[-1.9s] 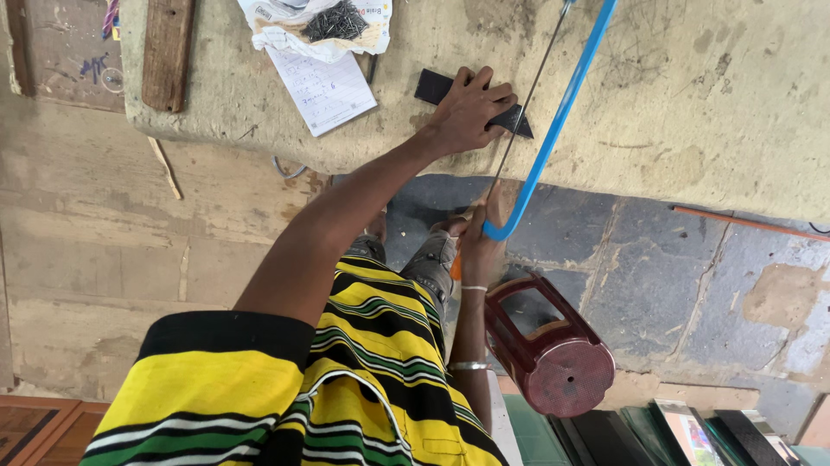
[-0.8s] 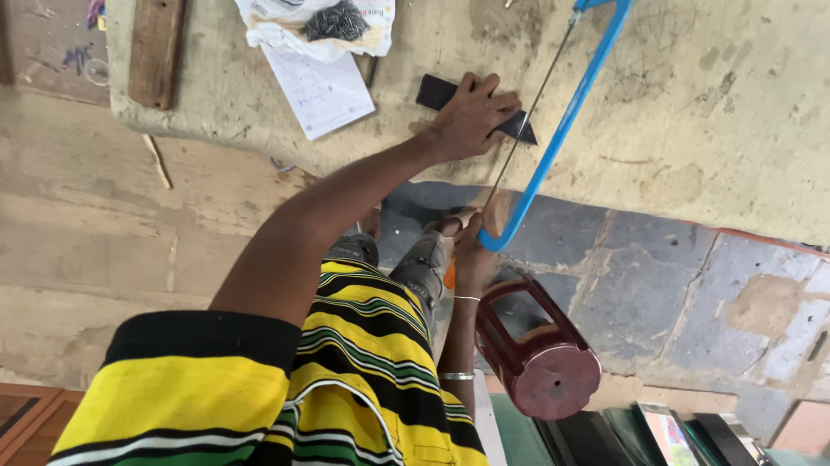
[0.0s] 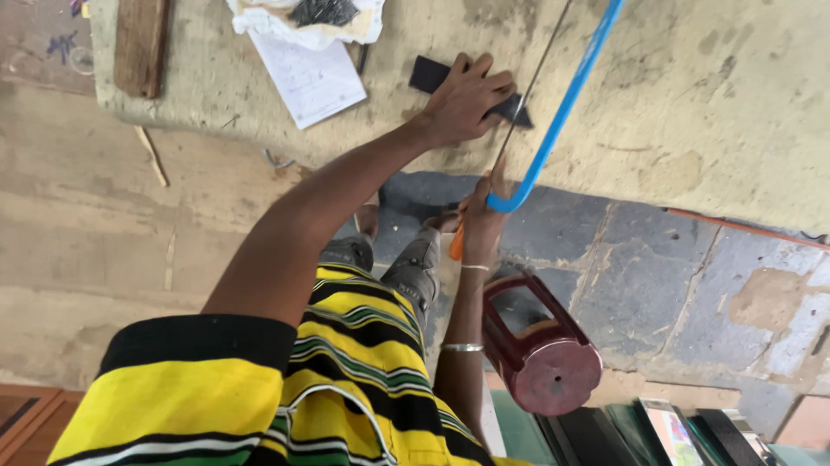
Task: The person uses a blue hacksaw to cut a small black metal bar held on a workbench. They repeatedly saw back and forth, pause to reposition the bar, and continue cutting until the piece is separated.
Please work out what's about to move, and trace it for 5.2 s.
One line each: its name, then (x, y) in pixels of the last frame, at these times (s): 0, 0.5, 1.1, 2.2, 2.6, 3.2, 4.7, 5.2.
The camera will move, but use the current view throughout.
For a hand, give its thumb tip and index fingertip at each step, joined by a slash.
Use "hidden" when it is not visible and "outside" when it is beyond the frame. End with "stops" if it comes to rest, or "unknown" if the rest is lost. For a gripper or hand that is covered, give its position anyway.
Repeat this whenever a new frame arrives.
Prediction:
blue hacksaw with orange handle: (555, 91) (531, 138) (528, 145) (556, 87) (531, 145) (533, 140) (530, 160) (548, 102)
black hollow metal bar with mitred end: (469, 91) (468, 88) (469, 85) (472, 88) (472, 83) (473, 82) (478, 70) (473, 73)
left hand: (502, 118)/(507, 87) (497, 119)/(506, 84) (496, 115)/(508, 84) (499, 116)/(511, 81) (499, 113)/(512, 83) (501, 111)/(512, 79) (508, 101)/(515, 71) (503, 105)/(513, 73)
right hand: (485, 176)/(501, 153) (464, 228)/(473, 204) (458, 237)/(472, 213) (488, 176)/(509, 151) (457, 243)/(473, 221) (458, 231)/(474, 209) (454, 251)/(451, 240) (479, 185)/(479, 172)

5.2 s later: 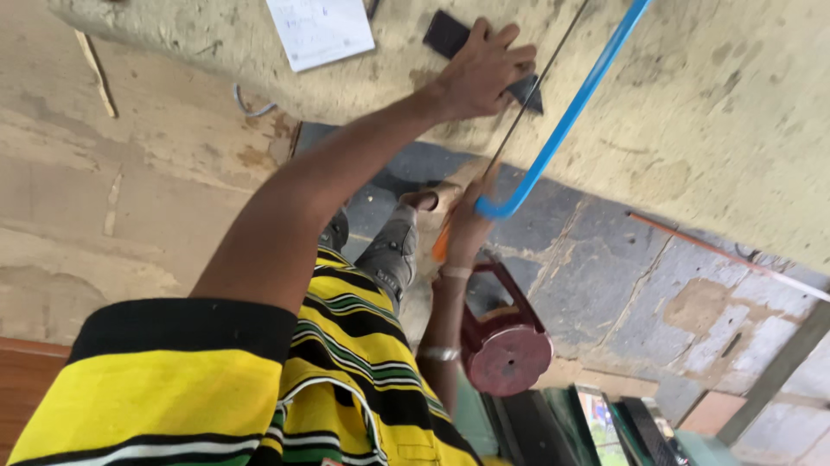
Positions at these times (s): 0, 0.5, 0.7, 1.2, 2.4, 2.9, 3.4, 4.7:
blue hacksaw with orange handle: (558, 101) (566, 93) (558, 98) (566, 87) (518, 155) (553, 106) (579, 75) (532, 140)
right hand: (478, 177)/(478, 163) (479, 176)/(472, 179) (473, 189)/(482, 171) (479, 177)/(500, 153) (441, 236)/(457, 215) (472, 192)/(480, 177) (483, 175)/(479, 165) (462, 218)/(478, 197)

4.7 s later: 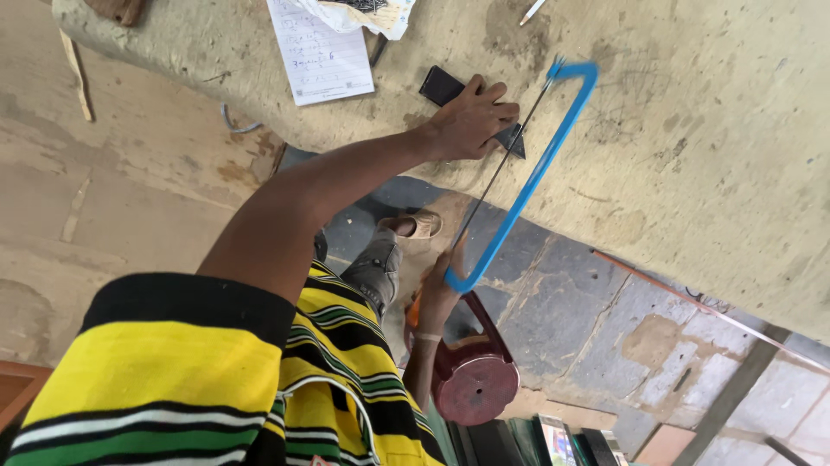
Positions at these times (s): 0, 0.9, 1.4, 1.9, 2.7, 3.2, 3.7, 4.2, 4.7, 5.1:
blue hacksaw with orange handle: (515, 181) (555, 123) (510, 192) (520, 178) (672, 162) (669, 117) (669, 100) (666, 105) (661, 111) (653, 110)
black hollow metal bar with mitred end: (473, 111) (474, 114) (470, 114) (477, 111) (585, 65) (520, 89) (522, 46) (527, 51) (532, 42) (546, 45)
left hand: (496, 145)/(503, 117) (499, 153)/(502, 122) (494, 150)/(501, 120) (498, 147)/(513, 117) (605, 24)/(608, 69) (548, 34)/(547, 68) outside/(570, 33) (582, 42)/(550, 49) (565, 57)/(548, 39) (580, 56)/(560, 54)
right hand: (447, 248)/(463, 229) (477, 198)/(494, 181) (441, 264)/(456, 243) (450, 245)/(459, 231) (586, 209)/(604, 195) (593, 148)/(609, 138) (589, 133)/(598, 123) (591, 136)/(578, 125) (597, 142)/(576, 131) (593, 145)/(570, 133)

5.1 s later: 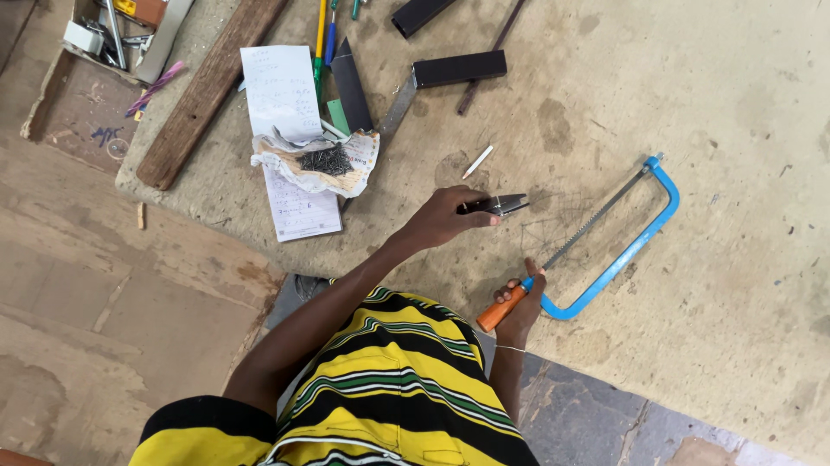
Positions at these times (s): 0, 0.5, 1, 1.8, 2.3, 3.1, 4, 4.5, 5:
blue hacksaw with orange handle: (597, 246) (595, 250) (592, 254) (590, 234) (574, 218) (560, 217) (561, 229) (593, 173) (569, 214)
black hollow metal bar with mitred end: (473, 210) (479, 223) (520, 162) (531, 159) stops
white marking pencil: (477, 160) (477, 160) (473, 173) (461, 177) stops
left hand: (497, 223)/(490, 213) (516, 245)/(512, 199) (540, 199)/(555, 160) (549, 190)/(559, 162) (555, 194)/(560, 165) (547, 188)/(554, 168) (550, 190)/(554, 170) stops
right hand: (544, 275)/(527, 260) (541, 277)/(527, 261) (537, 285)/(525, 275) (521, 284)/(498, 287) (509, 279)/(489, 289) (500, 280)/(490, 291) (501, 296)/(487, 310) (529, 251)/(514, 271) (513, 282)/(501, 296)

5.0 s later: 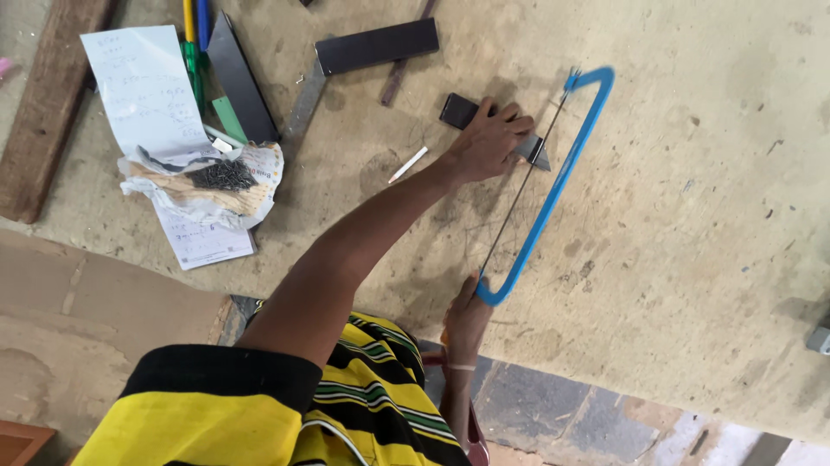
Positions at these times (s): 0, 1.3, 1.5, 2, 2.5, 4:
blue hacksaw with orange handle: (534, 194) (568, 140) (565, 140) (558, 154) (533, 207) (564, 139)
left hand: (517, 159)/(518, 138) (517, 156)/(522, 138) (516, 154)/(525, 132) (523, 158)/(531, 126) (524, 156)/(531, 130) (522, 158)/(524, 134)
right hand: (475, 272)/(463, 285) (500, 226)/(484, 251) (498, 222)/(481, 250) (488, 233)/(469, 260) (473, 285)/(467, 293) (498, 233)/(486, 257)

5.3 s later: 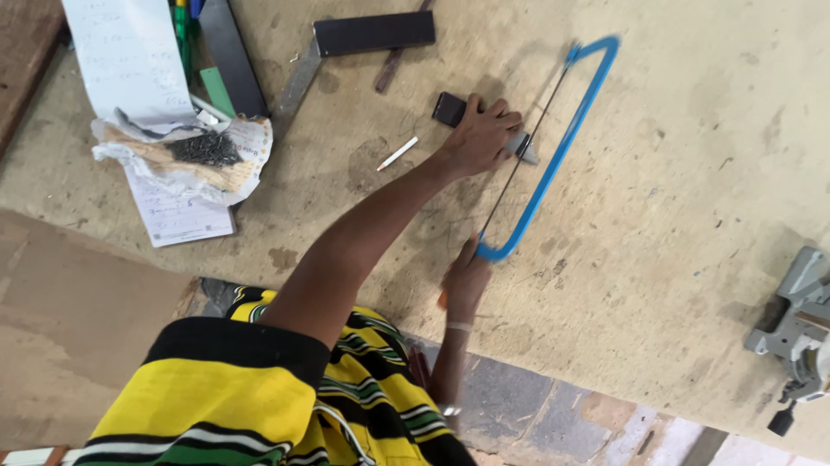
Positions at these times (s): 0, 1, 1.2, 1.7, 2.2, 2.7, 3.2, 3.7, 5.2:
blue hacksaw with orange handle: (537, 155) (536, 223) (544, 223) (543, 215) (548, 210) (564, 215) (567, 217) (568, 225) (562, 242)
black hollow metal bar with mitred end: (486, 127) (423, 260) (390, 267) (401, 252) (467, 309) (468, 361) (471, 385) (490, 343) (529, 316)
left hand: (507, 153)/(513, 125) (412, 218)/(442, 274) (399, 227)/(416, 275) (421, 213)/(434, 225) (505, 285)/(533, 287) (501, 317)/(542, 365) (490, 377)/(498, 405) (519, 396)/(545, 331) (550, 370)/(575, 376)
right hand: (472, 232)/(464, 248) (490, 259)/(458, 267) (495, 249)/(461, 259) (494, 242)/(462, 252) (495, 231)/(454, 236) (473, 234)/(479, 218) (472, 261)/(473, 241) (491, 258)/(485, 237) (473, 273)/(476, 248)

